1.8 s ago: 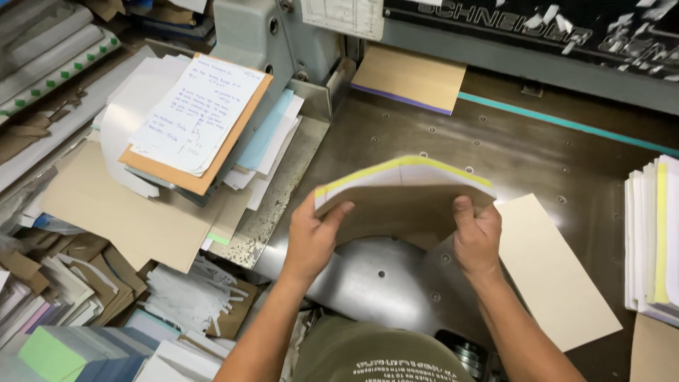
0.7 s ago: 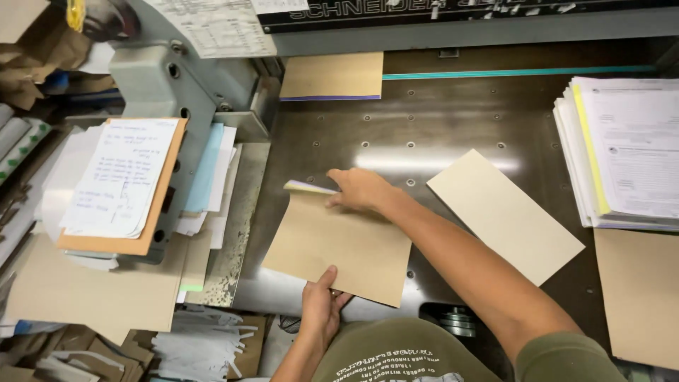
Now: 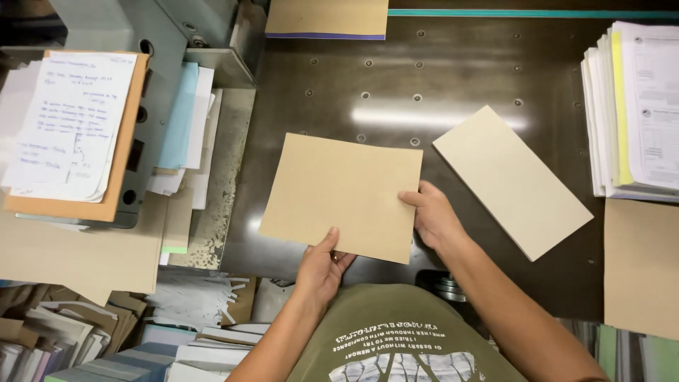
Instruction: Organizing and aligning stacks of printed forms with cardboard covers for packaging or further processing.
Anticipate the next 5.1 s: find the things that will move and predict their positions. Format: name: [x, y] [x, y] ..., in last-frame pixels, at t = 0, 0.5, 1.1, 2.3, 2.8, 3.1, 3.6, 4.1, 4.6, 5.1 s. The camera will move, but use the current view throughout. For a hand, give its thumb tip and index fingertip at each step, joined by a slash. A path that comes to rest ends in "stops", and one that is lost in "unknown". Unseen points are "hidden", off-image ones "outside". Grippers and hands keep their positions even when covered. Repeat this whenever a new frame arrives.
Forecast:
stack of forms with tan cardboard covers: [342, 196] [349, 218] [336, 175] [368, 225] [378, 233] [345, 239] [408, 300] [401, 315] [383, 309] [338, 141]
left hand: [330, 230]/[337, 229] [304, 202]/[296, 194] [288, 195]/[280, 173] [342, 217]/[338, 205] [342, 230]/[325, 204] [375, 307]/[349, 272] [364, 309]/[355, 271] [364, 315]/[359, 299] [354, 311]/[352, 288] [309, 159]/[354, 139]
right hand: [407, 189]/[399, 183] [412, 197]/[409, 183] [426, 161]/[427, 144] [452, 218]/[454, 203] [465, 273]/[468, 271] [445, 280]/[445, 274] [467, 318]/[460, 305] [428, 317]/[418, 306] [471, 300]/[469, 285] [458, 177]/[466, 160]

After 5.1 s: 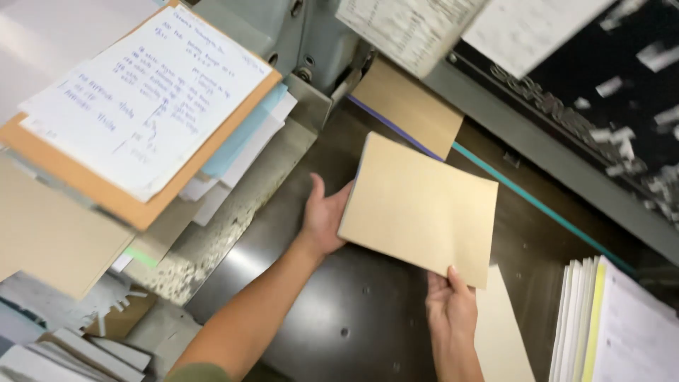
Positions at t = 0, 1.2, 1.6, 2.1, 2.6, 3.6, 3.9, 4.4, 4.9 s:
stack of forms with tan cardboard covers: [421, 209] [418, 98] [406, 78] [421, 139] stops
stack of white printed forms: hidden hidden hidden hidden hidden [533, 284] [552, 296] [577, 299] [422, 376]
left hand: [313, 171]/[373, 177] [361, 102]/[398, 104] [410, 89]/[411, 97] [359, 168]/[346, 153] [332, 359]/[324, 325] [505, 323]/[507, 307] [515, 320]/[512, 304] [552, 357]/[552, 326] [343, 296]/[362, 308]
right hand: [453, 267]/[463, 252] [458, 147]/[457, 139] [464, 146]/[463, 152] [400, 217]/[401, 206] outside outside [557, 367]/[537, 342] [559, 330]/[565, 322] outside

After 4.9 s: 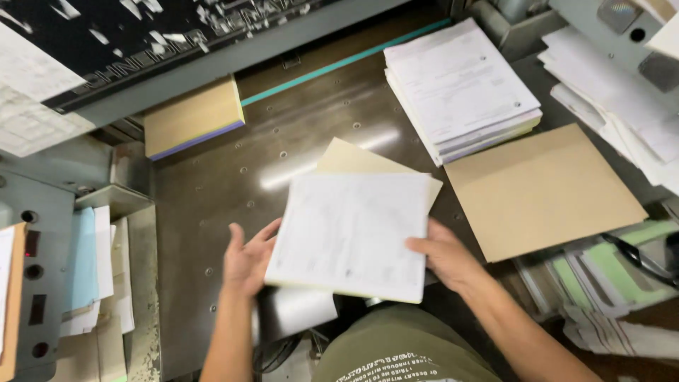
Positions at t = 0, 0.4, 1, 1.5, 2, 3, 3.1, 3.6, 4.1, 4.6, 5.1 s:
stack of white printed forms: [350, 233] [281, 258] [272, 248] [270, 231] [262, 236] [276, 234] [276, 234] [280, 248] [272, 241] [244, 202] [247, 211]
tan cardboard cover sheet: [541, 191] [541, 191] [548, 186] [384, 198] [254, 225] [282, 240] [282, 239] [279, 251] [270, 244] [252, 220] [257, 231]
left hand: [238, 222]/[285, 222] [227, 284]/[216, 264] [217, 272]/[212, 252] [209, 256]/[205, 233] [195, 252]/[209, 233] [229, 255]/[213, 229] [229, 254]/[213, 228] [235, 253]/[231, 233] [248, 244]/[241, 242] [176, 248]/[189, 239] [187, 262]/[174, 244]
right hand: [406, 240]/[400, 217] [413, 217]/[426, 199] [490, 208]/[499, 203] [337, 221]/[334, 209] [198, 262]/[216, 238] [345, 255]/[357, 239] [344, 256]/[357, 239] [333, 254]/[350, 245] [300, 232]/[308, 212] [323, 213]/[318, 206] [304, 214]/[306, 200]

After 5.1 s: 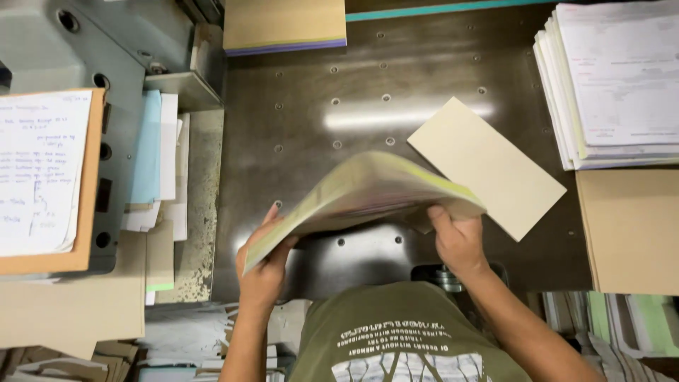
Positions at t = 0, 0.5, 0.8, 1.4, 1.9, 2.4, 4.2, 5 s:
stack of white printed forms: [366, 196] [324, 196] [322, 188] [327, 179] [325, 179] [334, 182] [316, 234] [307, 205]
tan cardboard cover sheet: [366, 218] [324, 198] [322, 188] [325, 176] [323, 174] [332, 176] [320, 242] [311, 217]
left hand: [295, 240]/[285, 219] [280, 220]/[267, 209] [371, 249]/[355, 204] [371, 217]/[374, 205] [362, 212]/[362, 187] [365, 215]/[351, 173] [258, 274]/[237, 249] [247, 250]/[235, 233]
right hand: [429, 208]/[426, 193] [383, 203]/[383, 195] [363, 188]/[361, 185] [404, 194]/[384, 201] [398, 206]/[382, 202] [398, 197]/[386, 204] unknown

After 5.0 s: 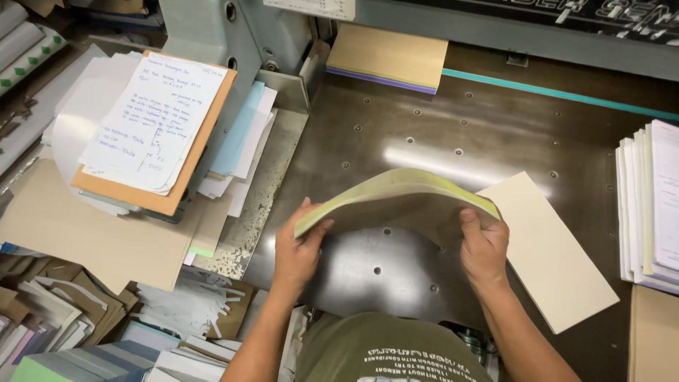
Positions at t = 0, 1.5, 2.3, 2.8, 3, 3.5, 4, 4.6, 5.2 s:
stack of white printed forms: [398, 199] [383, 200] [370, 220] [390, 161] [398, 163] [402, 182] [401, 185] [355, 176] [360, 199]
tan cardboard cover sheet: [398, 212] [385, 205] [371, 225] [390, 176] [398, 179] [402, 193] [400, 197] [358, 182] [360, 199]
left hand: [329, 224]/[324, 205] [352, 231]/[332, 210] [340, 187]/[342, 188] [339, 172]/[327, 143] [342, 178]/[331, 149] [352, 185]/[349, 170] [354, 192]/[347, 172] [337, 219]/[333, 225] [343, 224]/[347, 222]
right hand: [465, 210]/[459, 200] [450, 224]/[434, 221] [394, 176]/[398, 179] [441, 165]/[439, 149] [455, 160]/[445, 148] [457, 177]/[454, 161] [451, 184]/[450, 171] [415, 175]/[420, 164] [435, 150]/[436, 140]

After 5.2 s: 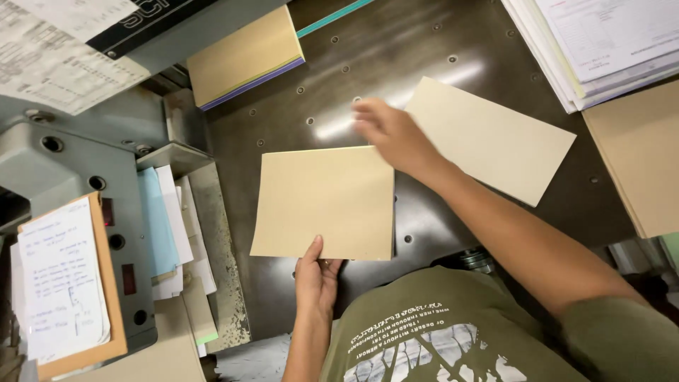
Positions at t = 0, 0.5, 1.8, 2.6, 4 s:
stack of white printed forms: [324, 204] [329, 198] [360, 198] [374, 189] [428, 275]
tan cardboard cover sheet: [324, 204] [329, 198] [362, 208] [378, 196] [428, 275]
left hand: [317, 236]/[323, 231] [321, 237]/[325, 232] [305, 230]/[287, 210] [323, 227]/[310, 215] [354, 247]/[334, 225]
right hand: [357, 129]/[357, 115] [378, 170]/[369, 166] [423, 178]/[431, 154] [427, 180]/[434, 163] [498, 290]/[510, 279]

